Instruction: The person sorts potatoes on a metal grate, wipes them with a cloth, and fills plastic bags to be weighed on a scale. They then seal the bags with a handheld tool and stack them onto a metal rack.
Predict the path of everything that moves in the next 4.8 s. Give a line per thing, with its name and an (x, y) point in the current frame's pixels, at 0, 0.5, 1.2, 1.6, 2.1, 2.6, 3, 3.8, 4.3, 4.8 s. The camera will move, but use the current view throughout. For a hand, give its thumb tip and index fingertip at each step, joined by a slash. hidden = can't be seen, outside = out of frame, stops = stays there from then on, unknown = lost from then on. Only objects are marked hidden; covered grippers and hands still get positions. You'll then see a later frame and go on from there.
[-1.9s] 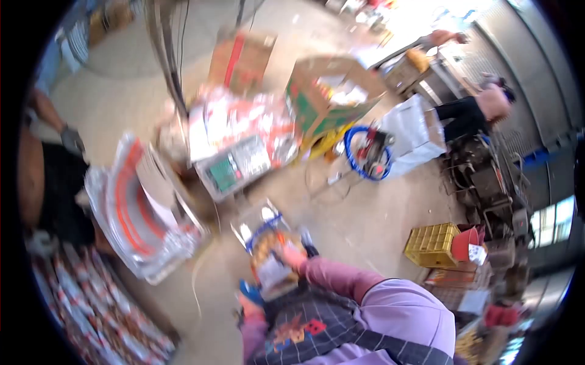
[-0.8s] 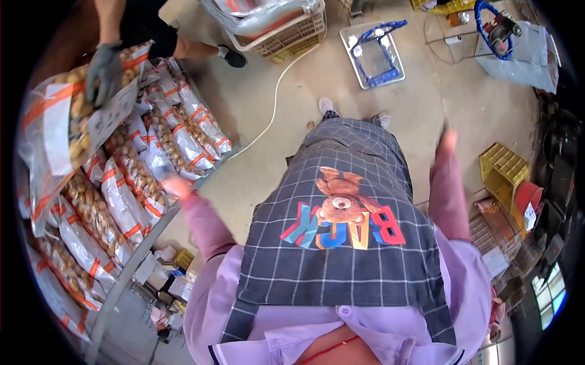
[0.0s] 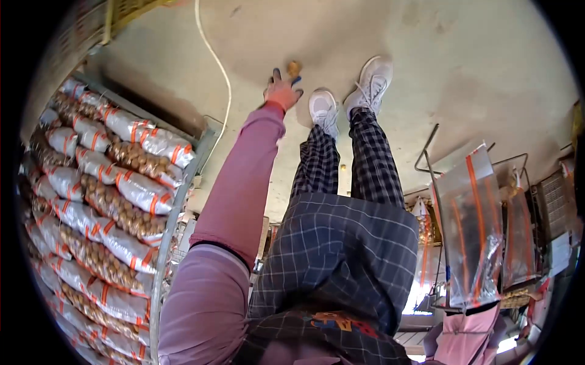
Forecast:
potato: (293, 68) (293, 68) (338, 61) (427, 167) (514, 328) hidden hidden hidden hidden hidden
left hand: (300, 92)/(298, 78) (326, 129)/(326, 105) (364, 81)/(363, 70) (477, 237)/(470, 220) (513, 350)/(514, 340) unknown
right hand: (470, 307)/(470, 302) (409, 309)/(409, 303) (368, 270)/(364, 266) (372, 267)/(368, 262) (508, 353)/(517, 343) unknown

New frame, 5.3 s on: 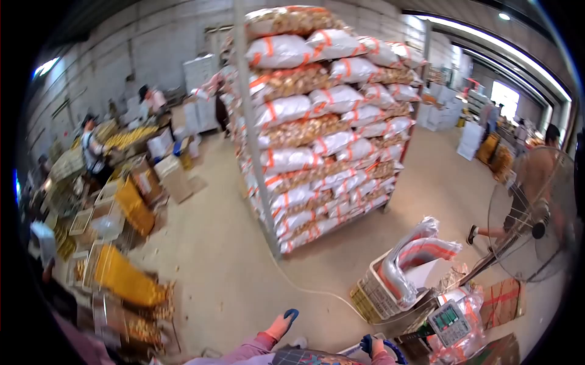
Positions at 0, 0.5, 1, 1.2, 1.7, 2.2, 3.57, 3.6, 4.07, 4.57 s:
clear plastic bag with orange stripes: hidden hidden hidden hidden (415, 259) (413, 257) (421, 247) (423, 244) (434, 237) (413, 243)
left hand: (293, 313)/(295, 313) (330, 271)/(331, 272) (379, 253)/(378, 254) (382, 250)/(380, 251) (394, 274)/(401, 265) (393, 274)/(402, 265) (390, 272)/(398, 263) (391, 272)/(398, 263) (391, 268)/(397, 260) (371, 254)/(371, 253)
right hand: (370, 335)/(365, 337) (429, 257)/(428, 258) (398, 265)/(397, 268) (394, 276)/(396, 278) (398, 274)/(398, 276) (395, 276)/(395, 277) (404, 259)/(404, 263) (406, 254)/(404, 257) (425, 247)/(422, 246) (388, 235)/(385, 235)

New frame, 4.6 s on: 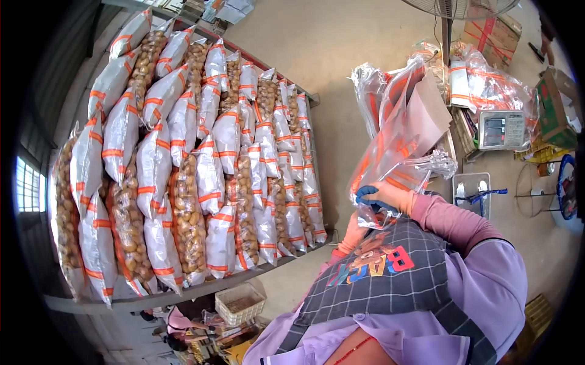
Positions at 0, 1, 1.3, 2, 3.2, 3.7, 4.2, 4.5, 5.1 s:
clear plastic bag with orange stripes: (391, 151) (336, 202) (335, 206) (354, 179) (305, 223) (302, 219) (293, 233) (288, 245) (314, 225)
left hand: (374, 218)/(372, 211) (293, 263)/(296, 254) (298, 264)/(290, 255) (310, 242)/(304, 234) (283, 259)/(285, 254) (281, 259)/(284, 256) (288, 267)/(286, 260) (277, 296)/(273, 294) (276, 252)/(273, 247)
right hand: (362, 198)/(359, 198) (328, 268)/(324, 255) (324, 271)/(322, 258) (317, 247)/(317, 232) (295, 258)/(293, 245) (293, 261)/(293, 249) (283, 266)/(286, 251) (264, 286)/(266, 279) (359, 200)/(359, 196)

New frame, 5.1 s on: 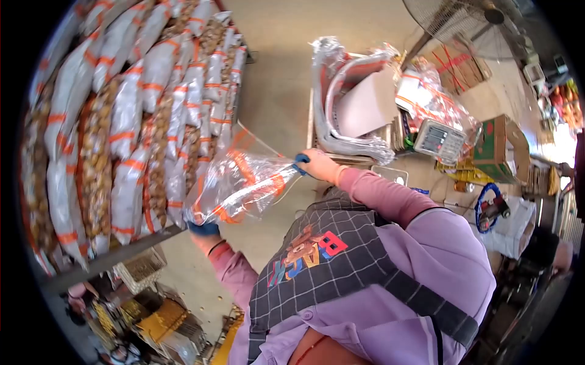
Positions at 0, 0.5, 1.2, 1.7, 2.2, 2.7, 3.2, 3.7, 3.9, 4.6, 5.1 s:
clear plastic bag with orange stripes: (242, 185) (340, 136) (326, 134) (299, 160) (266, 192) (248, 147) (245, 166) (277, 178) (291, 143) (448, 132) (455, 114)
white and tan paper sheet: (367, 105) (373, 98) (388, 70) (303, 145) (297, 141) (309, 162) (285, 157) (284, 124) (273, 107) (394, 81) (423, 88)
left hand: (193, 214)/(190, 208) (318, 133)/(316, 120) (345, 144)/(349, 142) (274, 184)/(276, 171) (282, 201)/(263, 182) (258, 193)/(250, 180) (267, 223)/(264, 205) (275, 276)/(250, 245) (260, 201)/(252, 191) (395, 96)/(390, 98) (429, 90)/(433, 98)
right hand: (298, 165)/(297, 162) (365, 123)/(360, 116) (441, 82)/(436, 75) (369, 165)/(362, 157) (290, 149)/(299, 138) (287, 169)/(281, 166) (255, 164)/(255, 159) (248, 132)/(253, 129) (259, 105)/(262, 104) (430, 86)/(423, 86) (514, 221)/(510, 218)

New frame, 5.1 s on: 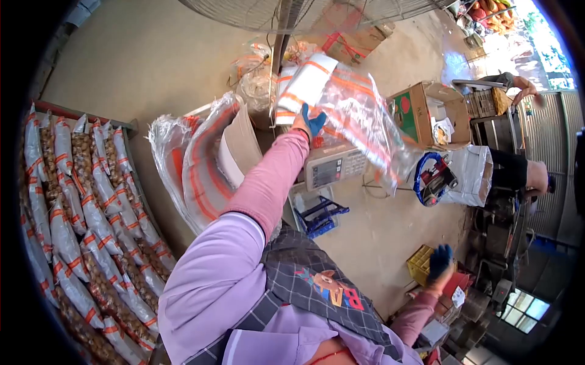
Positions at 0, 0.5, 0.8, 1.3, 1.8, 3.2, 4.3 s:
clear plastic bag with orange stripes: (352, 114) (318, 108) stops
white and tan paper sheet: (307, 87) (308, 66) stops
clear plastic bag with orange stripes: (206, 160) (206, 160) (200, 203) (166, 227) outside (188, 342) (230, 328)
white and tan paper sheet: (239, 146) (239, 146) (239, 146) (239, 146) (239, 146) (239, 146) (213, 287)
left hand: (305, 107)/(314, 113) (198, 229)/(177, 227) (221, 230)/(196, 233) (218, 232)/(194, 232) outside/(174, 362) (201, 335)/(196, 333) (222, 304)/(223, 289)
right hand: (450, 250)/(446, 241) (238, 219)/(238, 210) (246, 219)/(242, 211) (182, 229)/(174, 222) outside (189, 294)/(186, 293) (230, 285)/(222, 271)

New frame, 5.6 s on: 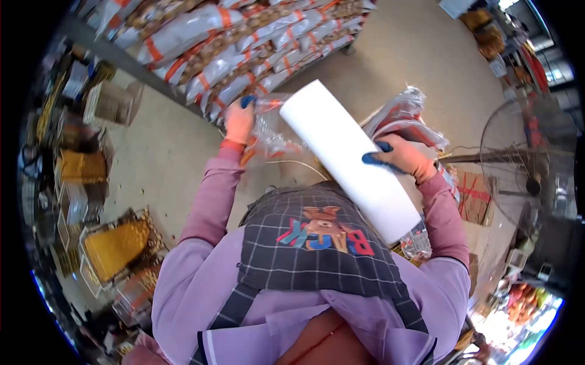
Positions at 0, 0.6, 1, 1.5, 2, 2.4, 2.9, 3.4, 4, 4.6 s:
clear plastic bag with orange stripes: (274, 128) (284, 105) (288, 113) (344, 129) (387, 152) (430, 213) (435, 233) (436, 220) stops
white and tan paper sheet: (350, 162) (293, 140) (301, 136) (333, 95) (382, 102) (423, 150) (440, 192) (435, 200) stops
clear plastic bag with orange stripes: hidden hidden hidden hidden hidden hidden (405, 138) (405, 138) (402, 139) (300, 107)
left hand: (252, 102)/(249, 101) (304, 124)/(308, 112) (319, 143)/(328, 128) (342, 231)/(363, 222) (346, 186)/(353, 186) (414, 154)/(407, 162) (448, 197)/(445, 200) (428, 169)/(427, 151) (377, 171)/(376, 149) (213, 97)/(218, 90)
right hand: (365, 158)/(367, 153) (303, 124)/(301, 120) (311, 124)/(309, 109) (343, 91)/(345, 98) (393, 109)/(390, 105) (440, 171)/(447, 164) (409, 337)/(408, 334) (419, 199)/(421, 197) (400, 152)/(398, 144) (255, 90)/(247, 78)

